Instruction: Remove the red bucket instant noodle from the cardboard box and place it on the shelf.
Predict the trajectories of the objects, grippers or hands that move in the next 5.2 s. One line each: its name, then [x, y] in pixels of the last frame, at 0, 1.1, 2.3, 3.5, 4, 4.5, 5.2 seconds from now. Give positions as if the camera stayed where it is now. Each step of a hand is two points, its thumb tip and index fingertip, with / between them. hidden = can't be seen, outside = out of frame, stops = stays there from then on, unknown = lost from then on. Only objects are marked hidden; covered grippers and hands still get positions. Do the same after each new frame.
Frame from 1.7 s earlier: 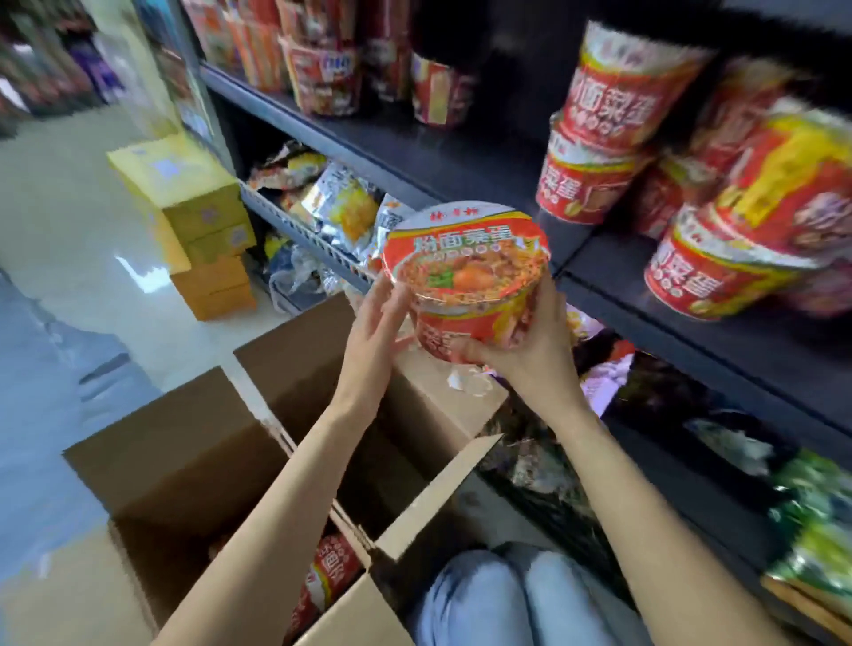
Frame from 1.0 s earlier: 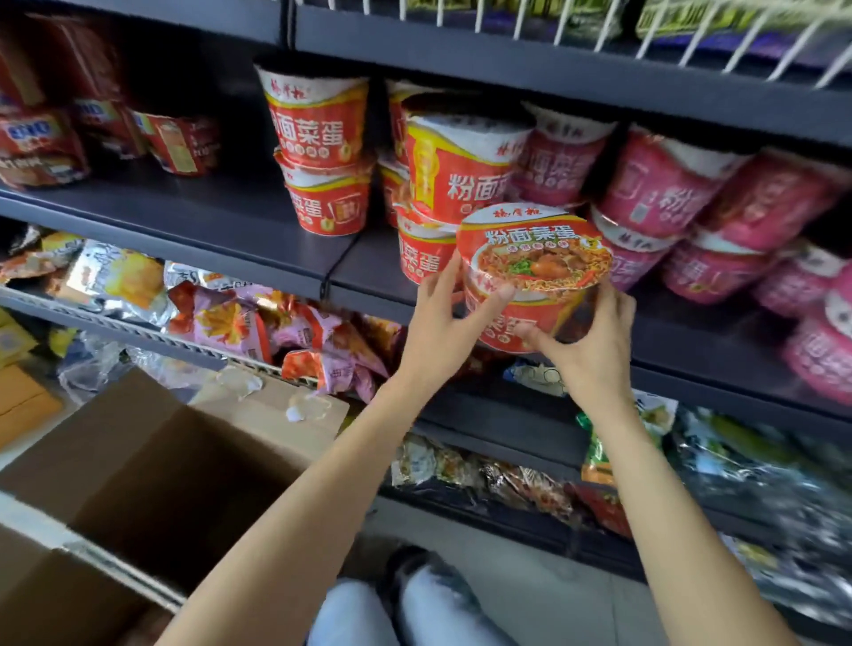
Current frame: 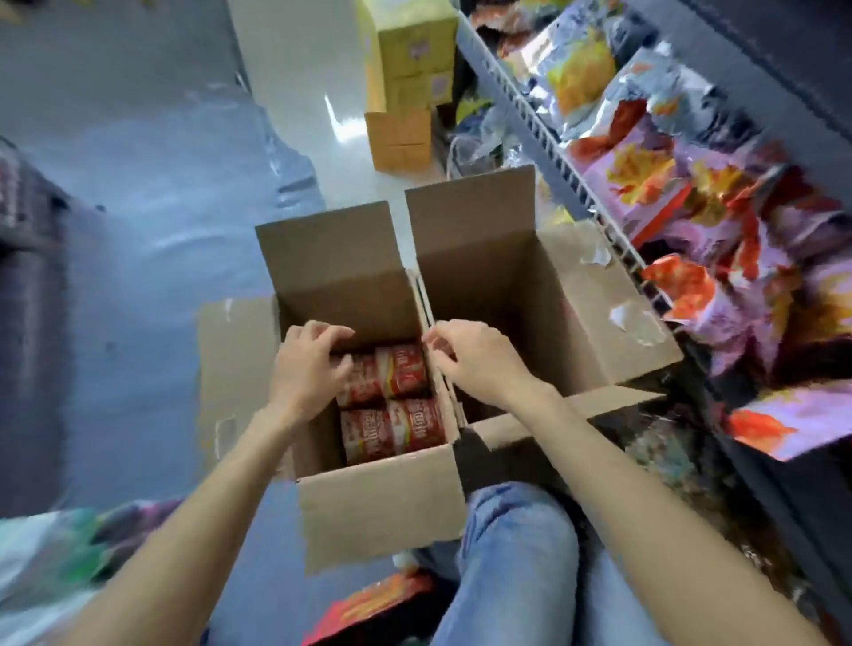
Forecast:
red instant noodle bucket: [415, 424] [419, 420] outside outside stops
left hand: [346, 359]/[347, 335] [295, 375]/[280, 355] outside outside [301, 378]/[268, 352] [295, 367]/[280, 348] [296, 366]/[282, 349]
right hand: [435, 346]/[424, 337] [403, 446]/[383, 399] outside outside [385, 350]/[371, 336] [384, 378]/[377, 346] [401, 393]/[390, 346]

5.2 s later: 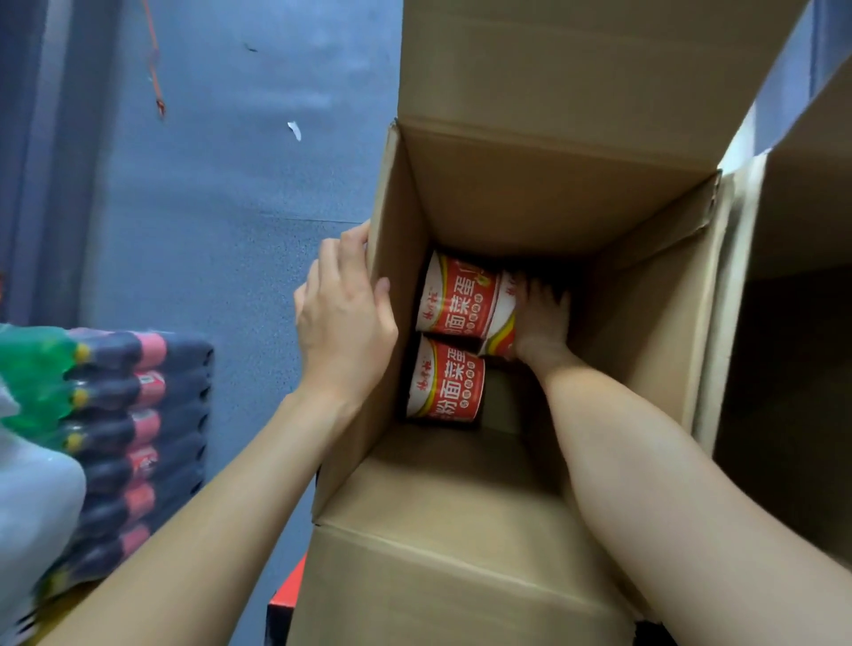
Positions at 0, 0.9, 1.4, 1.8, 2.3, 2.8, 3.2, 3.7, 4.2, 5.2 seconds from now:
red instant noodle bucket: [516, 317] [585, 366] hidden hidden hidden hidden hidden hidden hidden hidden
red instant noodle bucket: [457, 296] [457, 296] [457, 296] [457, 296] [457, 296] [457, 296] [459, 302] [451, 297] [494, 299] hidden
left hand: [380, 283]/[365, 236] [403, 265]/[358, 221] unknown
right hand: [507, 351]/[520, 275] [507, 449]/[694, 268] unknown

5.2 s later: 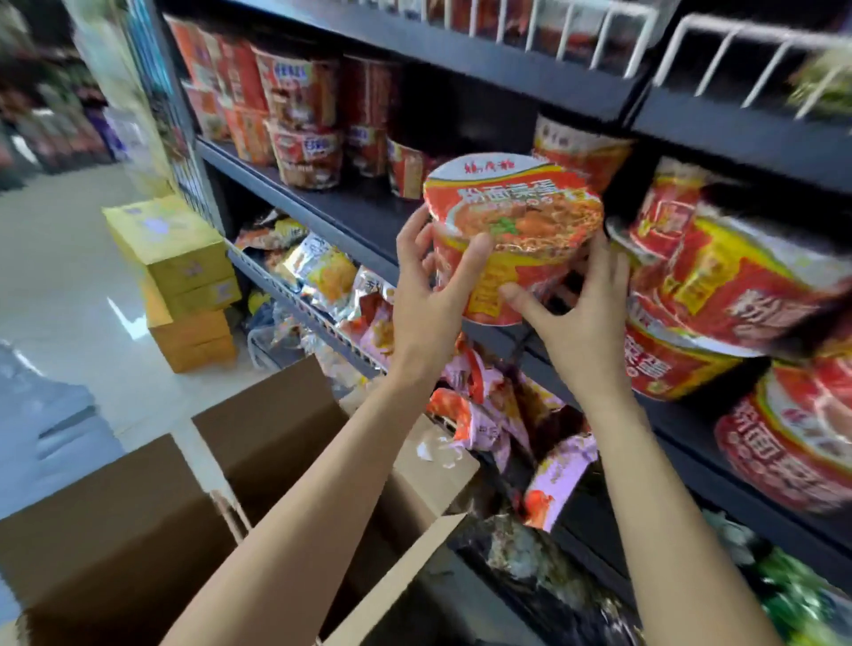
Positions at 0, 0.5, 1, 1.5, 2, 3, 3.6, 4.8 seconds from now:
red instant noodle bucket: [510, 237] [553, 208] [554, 194] stops
red instant noodle bucket: outside outside outside outside outside [169, 618] [431, 445] outside
left hand: [480, 241]/[438, 205] [527, 250]/[493, 171] [460, 268]/[454, 232] [70, 643]/[38, 618] outside outside [471, 589]/[378, 431] outside
right hand: [506, 280]/[585, 217] [564, 226]/[624, 197] [515, 287]/[527, 255] [183, 613]/[167, 603] outside outside/[164, 591] [456, 554]/[553, 433] outside

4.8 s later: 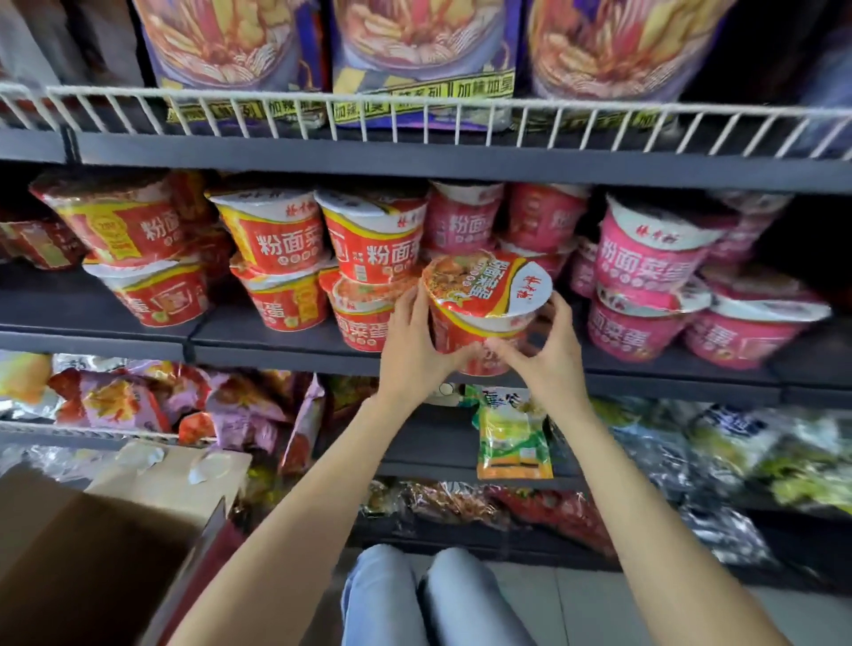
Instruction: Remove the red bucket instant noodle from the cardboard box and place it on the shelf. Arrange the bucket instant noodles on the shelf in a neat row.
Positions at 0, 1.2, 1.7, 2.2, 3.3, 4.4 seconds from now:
red instant noodle bucket: [486, 306] [447, 320] stops
pink instant noodle bucket: [748, 320] [820, 317] [789, 301] outside outside outside
left hand: [481, 342]/[427, 276] [727, 348]/[732, 305] [648, 337]/[698, 292] [804, 335]/[802, 287] [784, 292]/[821, 251] [726, 276]/[692, 239]
right hand: [486, 337]/[539, 284] [775, 354]/[825, 314] [718, 324]/[784, 286] [828, 345]/outside [792, 311]/[826, 277] [725, 253]/[763, 222]

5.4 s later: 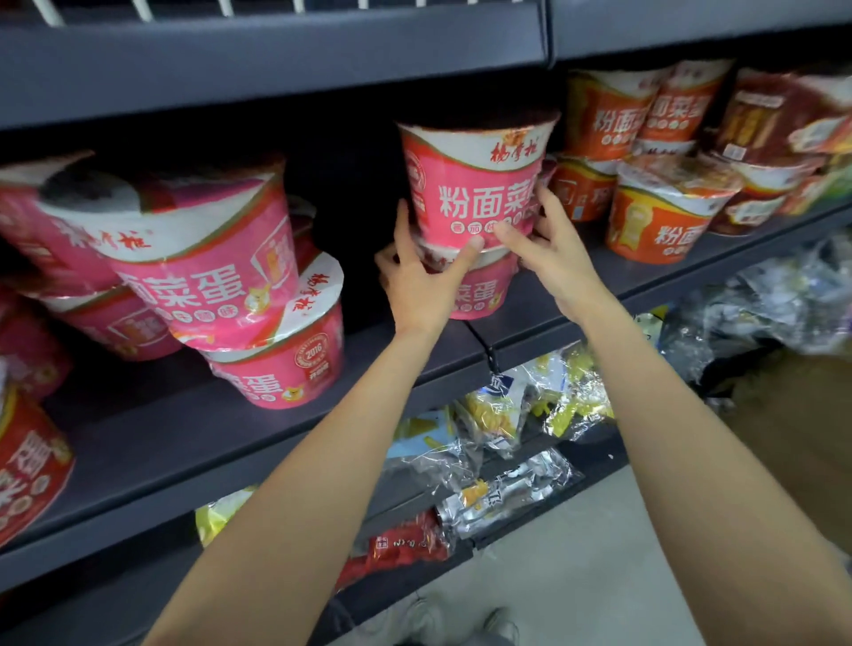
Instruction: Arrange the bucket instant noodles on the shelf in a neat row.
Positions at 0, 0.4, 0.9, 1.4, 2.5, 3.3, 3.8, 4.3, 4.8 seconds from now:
pink instant noodle bucket: [475, 180] [537, 171] [588, 157] [601, 154] [598, 155] [606, 149] [608, 148] stops
pink instant noodle bucket: [473, 277] [517, 272] [560, 260] [576, 254] [591, 251] [583, 248] stops
pink instant noodle bucket: [186, 253] [186, 253] [186, 253] [186, 253] [186, 253] [186, 253] [186, 253] [186, 253] [238, 242]
pink instant noodle bucket: [282, 346] [282, 346] [282, 346] [282, 346] [282, 346] [282, 346] [282, 346] [282, 346] [308, 338]
left hand: [482, 238]/[401, 202] [524, 236]/[470, 203] [562, 224]/[524, 186] [565, 221]/[537, 191] [617, 212]/[539, 160] [627, 205]/[552, 164] [623, 207]/[515, 156] [205, 386]/[160, 363] [238, 290]/[146, 212]
right hand: [491, 226]/[520, 181] [555, 214]/[584, 180] [584, 233]/[632, 191] [593, 256]/[632, 211] [587, 266]/[657, 223] [565, 252]/[648, 216] [573, 257]/[649, 223] [365, 351]/[373, 304] [249, 371]/[367, 240]

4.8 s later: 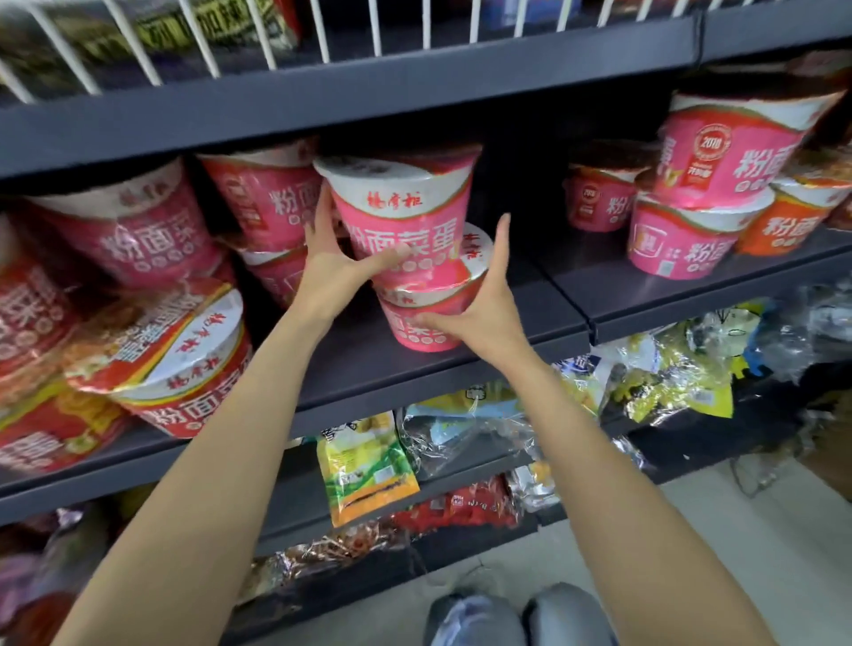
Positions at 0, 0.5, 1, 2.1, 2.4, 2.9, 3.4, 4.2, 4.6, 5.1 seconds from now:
pink instant noodle bucket: [402, 213] [520, 191] [514, 184] [526, 155] [518, 150] [541, 144] [566, 134] [611, 121] [627, 123] [627, 123]
pink instant noodle bucket: [433, 300] [538, 278] [508, 277] [526, 243] [519, 232] [536, 227] [536, 226] [532, 221] [535, 221] [533, 212]
left hand: [414, 247]/[336, 187] [543, 224]/[459, 160] [540, 215]/[462, 154] [546, 192]/[464, 143] [528, 199]/[475, 163] [565, 170]/[477, 136] [584, 155]/[515, 110] [590, 168]/[583, 113] [600, 164]/[605, 111] [529, 225]/[493, 179]
right hand: [406, 314]/[504, 215] [497, 278]/[601, 214] [508, 291]/[574, 218] [533, 257]/[583, 192] [532, 230]/[568, 186] [552, 234]/[596, 180] [565, 238]/[589, 181] [571, 241]/[589, 184] [575, 240]/[589, 185] [555, 240]/[581, 187]

